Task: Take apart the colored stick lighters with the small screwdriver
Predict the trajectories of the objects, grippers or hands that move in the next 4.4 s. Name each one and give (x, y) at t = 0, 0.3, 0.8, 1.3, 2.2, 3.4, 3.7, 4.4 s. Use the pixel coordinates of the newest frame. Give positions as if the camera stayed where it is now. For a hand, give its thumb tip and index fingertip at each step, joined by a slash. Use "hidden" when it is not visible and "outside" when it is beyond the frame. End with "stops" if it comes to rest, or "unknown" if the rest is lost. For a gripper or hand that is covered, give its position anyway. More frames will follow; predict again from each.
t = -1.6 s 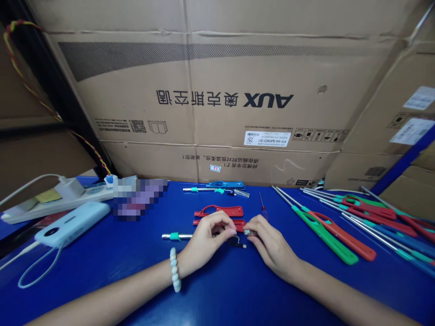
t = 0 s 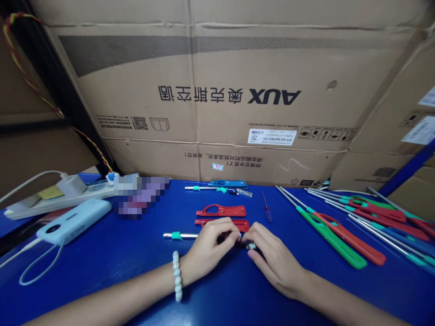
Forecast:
small clear fuel tank: (251, 246) (249, 246) (248, 247) (246, 252) (255, 236) (256, 234) (255, 233) (253, 239)
left hand: (240, 232)/(241, 246) (244, 237)/(241, 251) (245, 242)/(239, 256) (244, 248)/(240, 262) (230, 220)/(232, 226) (236, 237)/(234, 237) (235, 231)/(235, 236) (238, 232)/(238, 240)
right hand: (250, 249)/(244, 247) (246, 249)/(247, 253) (247, 249)/(247, 255) (246, 254)/(249, 263) (251, 235)/(250, 238) (250, 232)/(250, 237) (251, 232)/(250, 237) (250, 237)/(247, 242)

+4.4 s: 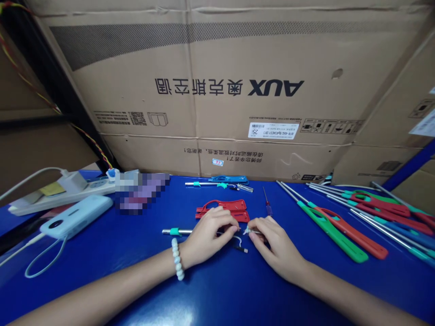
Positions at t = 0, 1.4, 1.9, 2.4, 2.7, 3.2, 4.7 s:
red lighter base half: (237, 216) (237, 216) (237, 216) (237, 216) (237, 216) (237, 216) (220, 219)
metal lighter tube with green collar and wires: (181, 232) (181, 232) (182, 231) (181, 232) (181, 232) (182, 233) (203, 238)
small clear fuel tank: (254, 233) (252, 236) (251, 235) (247, 236) (247, 238) (248, 240) (244, 239)
left hand: (238, 226)/(238, 234) (239, 233)/(238, 240) (239, 233)/(238, 241) (240, 234)/(239, 242) (241, 235)/(239, 243) (242, 239)/(239, 248) (208, 232)/(211, 235)
right hand: (250, 231)/(247, 236) (249, 236)/(246, 241) (248, 236)/(245, 240) (248, 238)/(243, 241) (247, 238)/(243, 242) (248, 241)/(243, 247) (246, 239)/(242, 242)

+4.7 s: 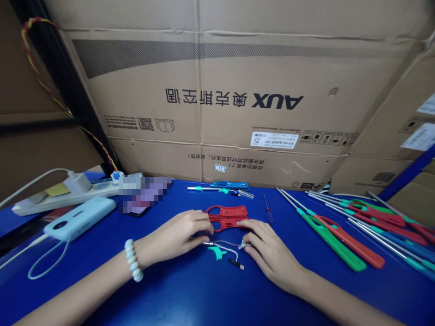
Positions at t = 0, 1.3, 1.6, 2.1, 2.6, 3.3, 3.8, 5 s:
red lighter base half: (228, 224) (230, 234) (231, 233) (230, 236) (230, 239) (229, 241) (226, 243) (234, 244)
metal lighter tube with green collar and wires: (207, 243) (214, 228) (214, 226) (212, 230) (213, 235) (214, 238) (162, 242) (181, 227)
small clear fuel tank: (247, 244) (253, 228) (250, 230) (249, 234) (248, 238) (248, 238) (248, 242) hidden
left hand: (212, 237)/(215, 239) (212, 228)/(221, 232) (213, 225)/(220, 228) (213, 229)/(219, 232) (212, 233)/(219, 237) (213, 236)/(219, 242) (210, 239)/(215, 249) (213, 245)/(231, 240)
right hand: (248, 245)/(245, 248) (252, 228)/(248, 228) (250, 230)/(247, 233) (250, 234)/(246, 238) (254, 238)/(248, 245) (254, 240)/(247, 244) (251, 245)/(236, 243) (248, 247)/(234, 242)

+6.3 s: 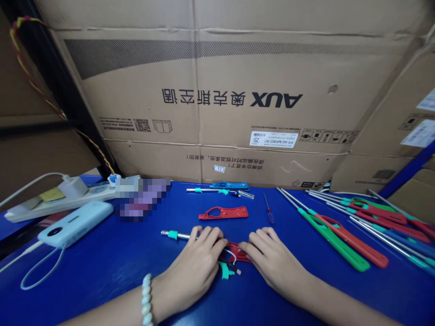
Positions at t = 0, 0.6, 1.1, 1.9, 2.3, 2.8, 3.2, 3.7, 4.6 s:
metal lighter tube with green collar and wires: (179, 235) (176, 247) (176, 248) (174, 250) (174, 250) (168, 249) stops
green lighter trigger: (226, 271) (226, 271) (226, 271) (226, 271) (226, 271) (226, 271) (226, 277) (232, 254) (236, 253)
left hand: (214, 256)/(232, 249) (225, 263)/(234, 255) (224, 262)/(232, 258) (223, 261)/(232, 253) (222, 258)/(229, 258) (223, 260)/(233, 259) (222, 265)/(229, 274) (228, 248)/(231, 251) (229, 242)/(237, 246)
right hand: (250, 250)/(239, 246) (255, 252)/(251, 258) (245, 276)/(246, 273) (248, 253)/(246, 257) (248, 251)/(248, 259) (247, 252)/(250, 261) (248, 253)/(251, 261) (246, 250)/(250, 258) (247, 249)/(250, 257)

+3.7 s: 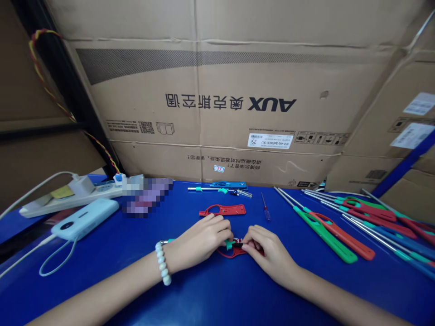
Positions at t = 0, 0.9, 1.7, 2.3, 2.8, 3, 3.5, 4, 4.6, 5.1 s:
red lighter base half: (235, 250) (235, 249) (235, 249) (236, 248) (236, 247) (236, 245) (234, 235) (234, 235) (232, 234) (236, 233)
metal lighter tube with green collar and wires: (169, 241) (169, 241) (173, 241) (174, 240) (179, 240) (181, 234) (184, 220) (183, 220) (172, 221) (172, 221)
small clear fuel tank: hidden hidden hidden hidden (244, 242) (244, 240) (241, 231) (239, 230) (240, 231) (243, 230)
green lighter trigger: (230, 244) (233, 243) (232, 245) (232, 245) (234, 244) (232, 242) (228, 231) (228, 231) (225, 229) (225, 229)
left hand: (227, 241)/(229, 244) (227, 235)/(234, 240) (227, 237)/(228, 245) (229, 246)/(224, 249) (232, 253)/(226, 252) (228, 252)/(227, 246) (223, 238)/(224, 235) (224, 239)/(224, 235) (223, 214)/(225, 212) (224, 210)/(229, 210)
right hand: (243, 243)/(246, 250) (244, 242)/(247, 249) (241, 244)/(248, 255) (242, 244)/(246, 252) (243, 254)/(243, 255) (246, 255)/(242, 252) (248, 247)/(234, 234) (249, 242)/(239, 239) (250, 241)/(242, 241) (252, 238)/(245, 239)

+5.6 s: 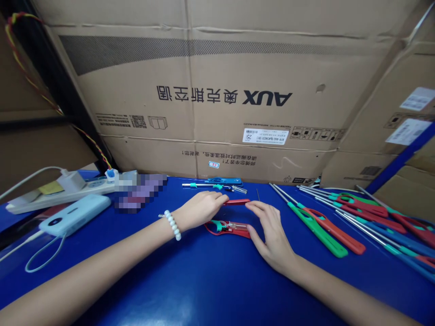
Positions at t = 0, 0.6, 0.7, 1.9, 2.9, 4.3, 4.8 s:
red lighter cover half: (231, 203) (234, 224) (233, 219) (227, 226) (230, 228) (227, 230) (227, 236)
red lighter base half: (232, 230) (234, 232) (234, 231) (227, 231) (229, 232) (226, 234) (226, 240)
metal lighter tube with green collar and wires: (167, 217) (171, 217) (167, 217) (195, 217) (168, 216) (166, 218) (169, 222)
left hand: (220, 204)/(224, 205) (224, 229)/(229, 220) (219, 227)/(224, 210) (204, 221)/(207, 221) (203, 222)/(201, 225) (214, 226)/(212, 227) (221, 238)/(218, 228)
right hand: (251, 225)/(244, 209) (244, 229)/(236, 219) (247, 224)/(239, 211) (243, 231)/(237, 224) (242, 232)/(236, 225) (239, 238)/(237, 232) (235, 241)/(236, 239)

